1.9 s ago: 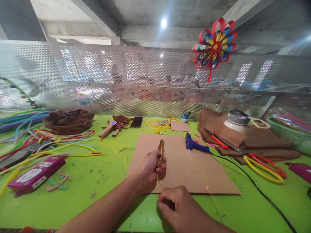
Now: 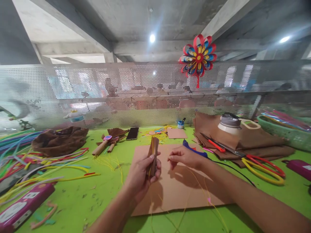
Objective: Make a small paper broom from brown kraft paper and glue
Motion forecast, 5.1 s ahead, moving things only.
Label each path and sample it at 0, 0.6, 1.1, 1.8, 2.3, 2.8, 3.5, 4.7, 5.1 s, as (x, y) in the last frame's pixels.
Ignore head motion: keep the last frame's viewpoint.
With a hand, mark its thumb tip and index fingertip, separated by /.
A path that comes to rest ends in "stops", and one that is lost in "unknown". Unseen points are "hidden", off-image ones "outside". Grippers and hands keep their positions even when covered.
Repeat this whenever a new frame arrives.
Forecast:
folded brown kraft paper strip: (153, 157) (155, 159) (158, 162) (171, 166) (168, 165) (162, 161) (164, 164) stops
thin yellow string: (151, 197) (157, 189) (154, 198) (155, 212) (153, 209) (154, 201) (154, 207) (155, 201) (154, 201)
blue hot glue gun: (190, 148) (190, 148) (190, 148) (190, 148) (190, 148) (193, 142) (195, 136) (181, 144) (183, 144)
left hand: (156, 157)/(160, 154) (158, 158)/(161, 156) (160, 160)/(163, 162) (174, 167)/(172, 159) (172, 170)/(171, 180) (165, 166)/(166, 171) (165, 168)/(168, 175) stops
right hand: (169, 160)/(170, 164) (163, 185)/(165, 196) (166, 206)/(170, 208) (174, 151)/(174, 154) (173, 151)/(171, 152) unknown

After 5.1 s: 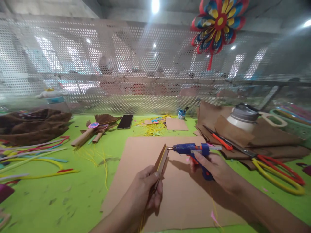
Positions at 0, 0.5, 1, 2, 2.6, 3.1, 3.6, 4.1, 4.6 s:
right hand: (195, 153)/(193, 167) (193, 156)/(193, 172) (195, 152)/(194, 166) (195, 154)/(192, 166) (199, 150)/(193, 159) (198, 152)/(191, 159) (196, 157)/(191, 166) (198, 154)/(192, 164) (197, 156)/(193, 169)

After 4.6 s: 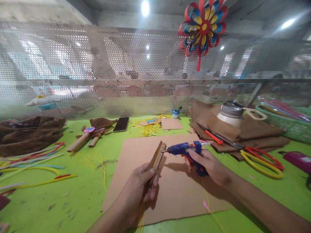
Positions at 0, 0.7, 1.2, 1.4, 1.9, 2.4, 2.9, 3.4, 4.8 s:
blue hot glue gun: (188, 150) (188, 153) (189, 152) (186, 154) (188, 150) (191, 147) (190, 148) (186, 157) (186, 159)
left hand: (158, 168)/(156, 178) (157, 168)/(156, 176) (156, 168)/(156, 180) (157, 168)/(157, 178) (157, 168)/(156, 179) (158, 167)/(156, 179) (158, 167)/(156, 179) (157, 168)/(157, 178) (158, 173)/(163, 177)
right hand: (189, 152)/(187, 164) (189, 156)/(191, 171) (189, 154)/(190, 169) (187, 158)/(187, 171) (190, 151)/(189, 164) (191, 149)/(190, 162) (191, 151)/(189, 163) (187, 159)/(189, 174) (187, 163)/(192, 177)

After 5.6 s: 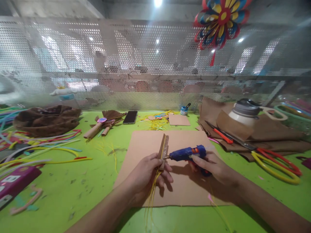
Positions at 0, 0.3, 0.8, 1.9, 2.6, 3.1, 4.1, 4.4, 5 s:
folded brown kraft paper strip: (162, 153) (163, 153) (165, 153) (169, 154) (168, 160) (167, 162) (168, 161) stops
thin yellow string: (152, 193) (152, 193) (150, 197) (147, 206) stops
blue hot glue gun: (191, 154) (193, 152) (202, 136) (192, 137) stops
left hand: (165, 163)/(168, 165) (165, 164)/(168, 163) (164, 165)/(166, 166) (167, 165)/(171, 162) (168, 157)/(173, 167) (170, 158)/(169, 169) (171, 163)/(168, 169) stops
right hand: (192, 156)/(196, 170) (194, 154)/(197, 168) (200, 138)/(198, 147) (168, 144)/(174, 130) (170, 147)/(172, 134) (169, 150)/(171, 137) (176, 143)/(172, 141) (167, 157)/(172, 136) (171, 151)/(172, 138)

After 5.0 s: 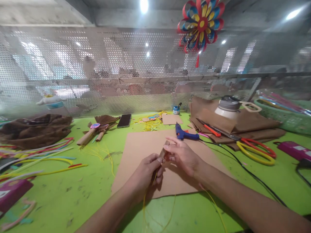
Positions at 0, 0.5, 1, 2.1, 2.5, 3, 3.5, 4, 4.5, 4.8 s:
folded brown kraft paper strip: (162, 157) (162, 160) (162, 159) (161, 159) (162, 160) (150, 156) (142, 151) (140, 152) (145, 150) (143, 149)
thin yellow string: (144, 202) (145, 201) (145, 201) (145, 201) (145, 203) (153, 192) (154, 187) (152, 187) (150, 181) (146, 184)
left hand: (164, 158)/(162, 166) (165, 159)/(164, 164) (164, 160)/(163, 165) (164, 159)/(162, 164) (164, 160)/(163, 168) (148, 148)/(153, 147) (142, 143)/(141, 145) (141, 144)/(140, 145) (144, 145)/(145, 146) (141, 143)/(144, 146)
right hand: (164, 148)/(166, 137) (166, 146)/(164, 138) (169, 144)/(165, 138) (167, 145)/(165, 136) (169, 144)/(165, 137) (156, 158)/(156, 162) (152, 173)/(156, 185) (154, 184)/(163, 194) (153, 197)/(157, 203) (158, 212)/(156, 211)

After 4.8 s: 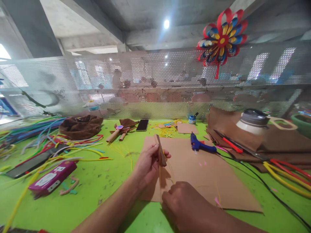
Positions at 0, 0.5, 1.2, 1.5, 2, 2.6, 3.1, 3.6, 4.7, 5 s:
folded brown kraft paper strip: (160, 151) (160, 151) (161, 154) (164, 157) (166, 158) (164, 160) (167, 160) (169, 161) stops
thin yellow string: (161, 183) (169, 188) (164, 191) (167, 195) (167, 194) (168, 194) (168, 192) (168, 193) stops
blue hot glue gun: (199, 144) (199, 144) (199, 144) (199, 144) (197, 143) (206, 135) (198, 163) (197, 162) (198, 165) (198, 167)
left hand: (159, 145)/(161, 148) (159, 147)/(164, 148) (161, 150)/(166, 153) (163, 152)/(167, 155) (166, 154)/(172, 158) (165, 154)/(169, 158) (168, 156)/(171, 159) (170, 157)/(174, 160) stops
right hand: (170, 212)/(169, 211) (173, 167)/(169, 158) (172, 190)/(176, 200) (184, 173)/(185, 178) (206, 150)/(200, 146) (204, 142)/(202, 141) (200, 170)/(201, 181) (199, 169)/(201, 180) (200, 173)/(205, 186) (200, 174)/(205, 187)

